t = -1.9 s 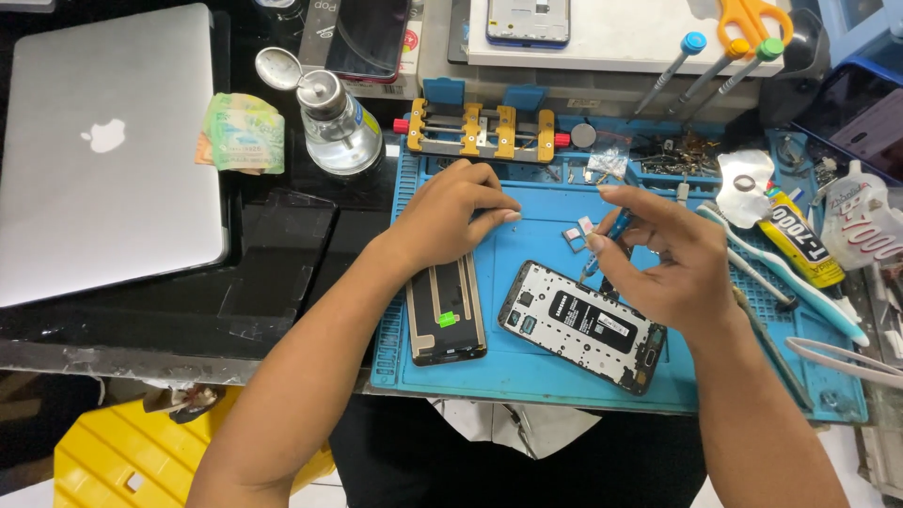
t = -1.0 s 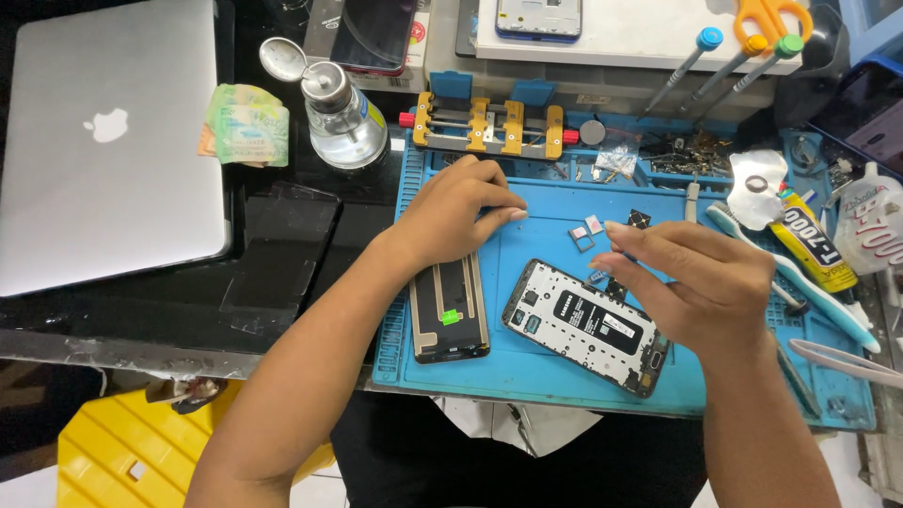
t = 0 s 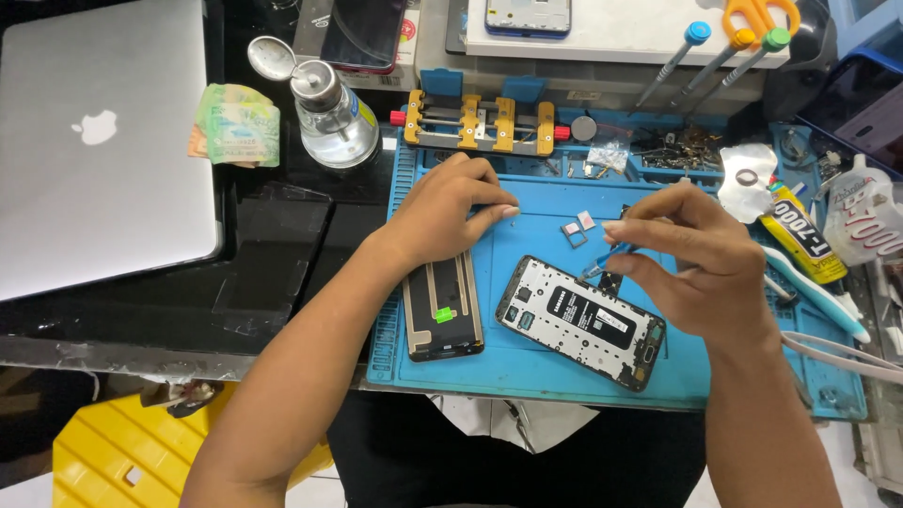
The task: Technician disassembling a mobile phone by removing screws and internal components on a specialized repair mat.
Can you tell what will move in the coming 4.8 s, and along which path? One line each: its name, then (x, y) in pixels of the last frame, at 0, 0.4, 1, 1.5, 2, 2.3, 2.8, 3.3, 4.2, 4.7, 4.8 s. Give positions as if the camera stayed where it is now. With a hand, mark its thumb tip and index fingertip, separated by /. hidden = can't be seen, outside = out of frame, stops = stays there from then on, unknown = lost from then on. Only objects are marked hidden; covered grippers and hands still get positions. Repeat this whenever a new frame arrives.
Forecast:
right hand: (610, 256)/(614, 223) (620, 250)/(622, 215) (625, 255)/(628, 216) (621, 248)/(622, 208) (611, 250)/(613, 213) (610, 252)/(611, 214) (601, 260)/(605, 218) (603, 255)/(611, 216) (599, 259)/(603, 201) stops

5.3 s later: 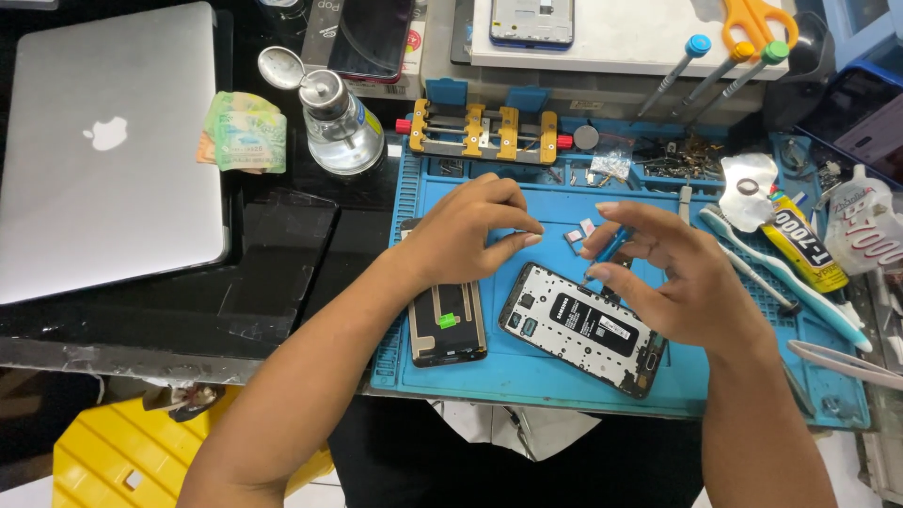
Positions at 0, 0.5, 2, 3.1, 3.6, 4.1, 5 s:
blue precision screwdriver: (610, 250) (620, 243) (617, 253) (617, 251) (618, 252) (619, 262) (617, 273)
left hand: (535, 242)/(541, 235) (542, 260)/(549, 249) (540, 258)/(549, 247) (546, 267)/(551, 261) stops
right hand: (602, 269)/(604, 210) (612, 257)/(620, 203) (620, 259)/(617, 232) (619, 255)/(618, 220) (620, 254)/(618, 220) (604, 273)/(619, 245) (607, 291)/(620, 264)

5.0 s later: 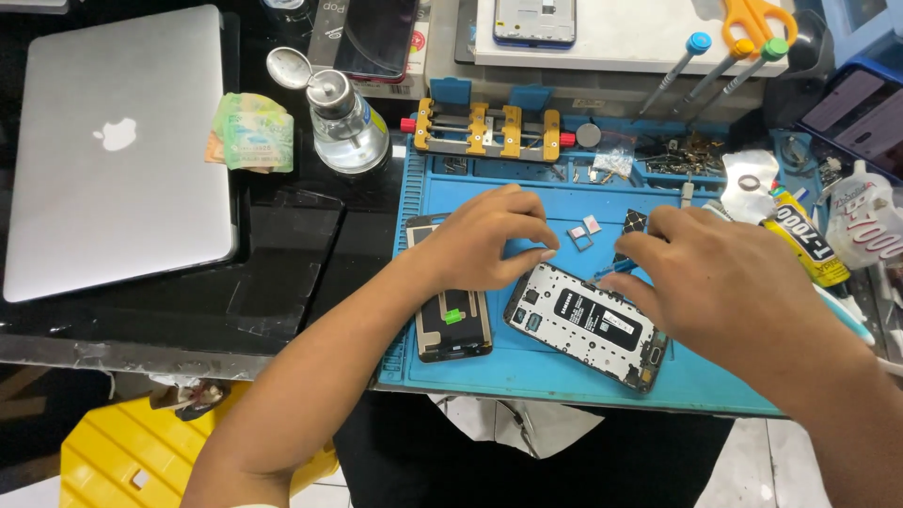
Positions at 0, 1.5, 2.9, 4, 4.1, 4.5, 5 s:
blue precision screwdriver: (621, 267) (664, 250) (665, 229) (668, 228) (668, 227) (670, 227) (666, 248)
left hand: (549, 256)/(555, 253) (566, 275)/(569, 273) (567, 270)/(575, 277) (568, 268)/(574, 278) (569, 267)/(575, 276) (558, 265)/(574, 272) (553, 244)/(566, 252)
right hand: (611, 285)/(624, 259) (648, 256)/(659, 246) (663, 223)/(672, 220) (667, 223)/(676, 222) (667, 223)/(677, 221) (670, 223)/(679, 221) (678, 240)/(683, 240)

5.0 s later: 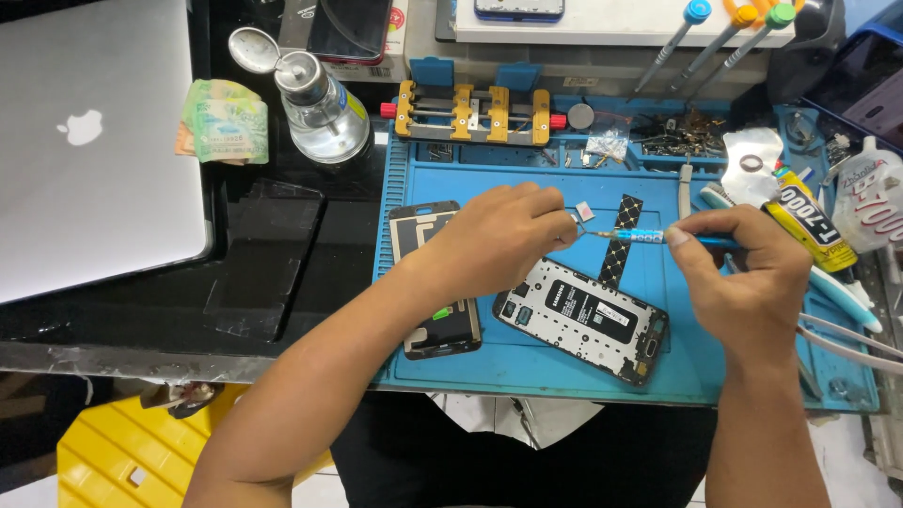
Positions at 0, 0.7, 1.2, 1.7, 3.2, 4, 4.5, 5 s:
blue precision screwdriver: (663, 237) (653, 261) (653, 264) (654, 263) (682, 244) (670, 256) (657, 246) (646, 250)
left hand: (544, 235)/(558, 243) (550, 202)/(552, 198) (568, 262)/(567, 256) (566, 268)/(568, 266) (568, 264)/(577, 265) (567, 261)/(592, 252) (601, 277)/(607, 262) (569, 213)/(577, 210)
right hand: (675, 229)/(680, 229) (645, 241)/(675, 251) (645, 242)/(672, 252) (645, 242)/(672, 253) (688, 214)/(710, 234) (671, 232)/(710, 212) (624, 258)/(708, 200) (611, 264)/(678, 206)

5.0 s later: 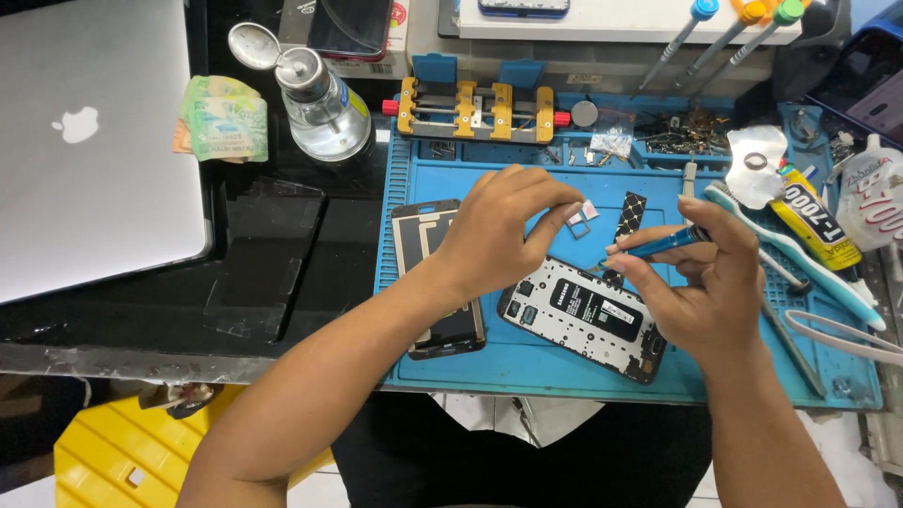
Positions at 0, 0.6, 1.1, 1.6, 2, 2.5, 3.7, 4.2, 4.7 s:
blue precision screwdriver: (650, 248) (647, 251) (620, 238) (626, 236) (626, 239) (645, 233) (686, 218) (650, 232) (636, 236)
left hand: (573, 211)/(581, 208) (573, 206)/(578, 204) (562, 198)/(569, 197) (561, 197)/(566, 196) (560, 196)/(564, 196) (573, 242)/(580, 236) (576, 261)/(578, 266) (542, 236)/(567, 246) (543, 226)/(566, 226)
right hand: (614, 263)/(683, 204) (606, 264)/(670, 214) (608, 262)/(622, 199) (611, 258)/(632, 195) (608, 266)/(635, 199) (629, 249)/(669, 188) (665, 226)/(733, 166) (636, 242)/(682, 185) (617, 252)/(654, 190)

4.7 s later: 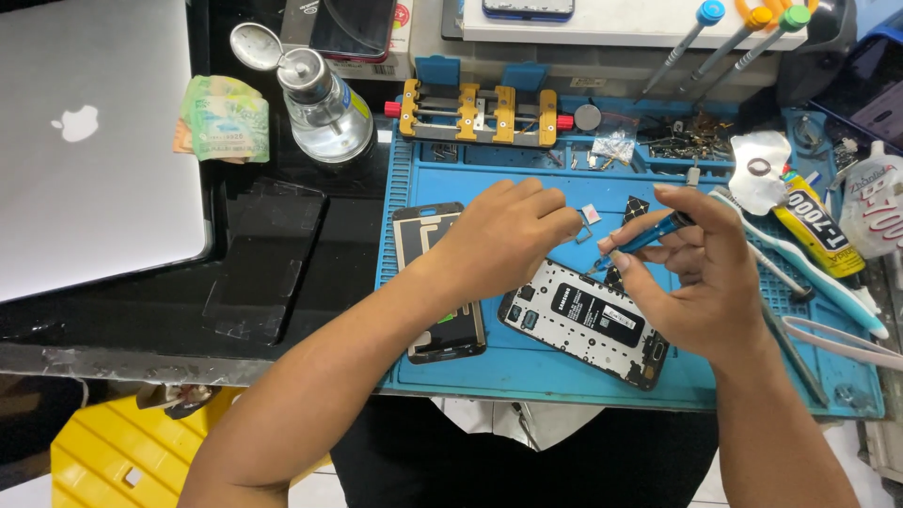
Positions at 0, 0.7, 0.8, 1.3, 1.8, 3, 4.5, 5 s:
blue precision screwdriver: (639, 241) (619, 255) (615, 260) (611, 263) (605, 267) (647, 274) stops
left hand: (545, 230)/(568, 230) (557, 235)/(559, 227) (554, 252)/(557, 243) (543, 258)/(542, 263) (538, 262)/(534, 268) stops
right hand: (619, 257)/(658, 196) (604, 258)/(640, 249) (603, 260)/(647, 254) (607, 277)/(611, 248) (618, 281)/(610, 258) (653, 291)/(656, 271) (641, 285)/(651, 263) (639, 284)/(663, 258)

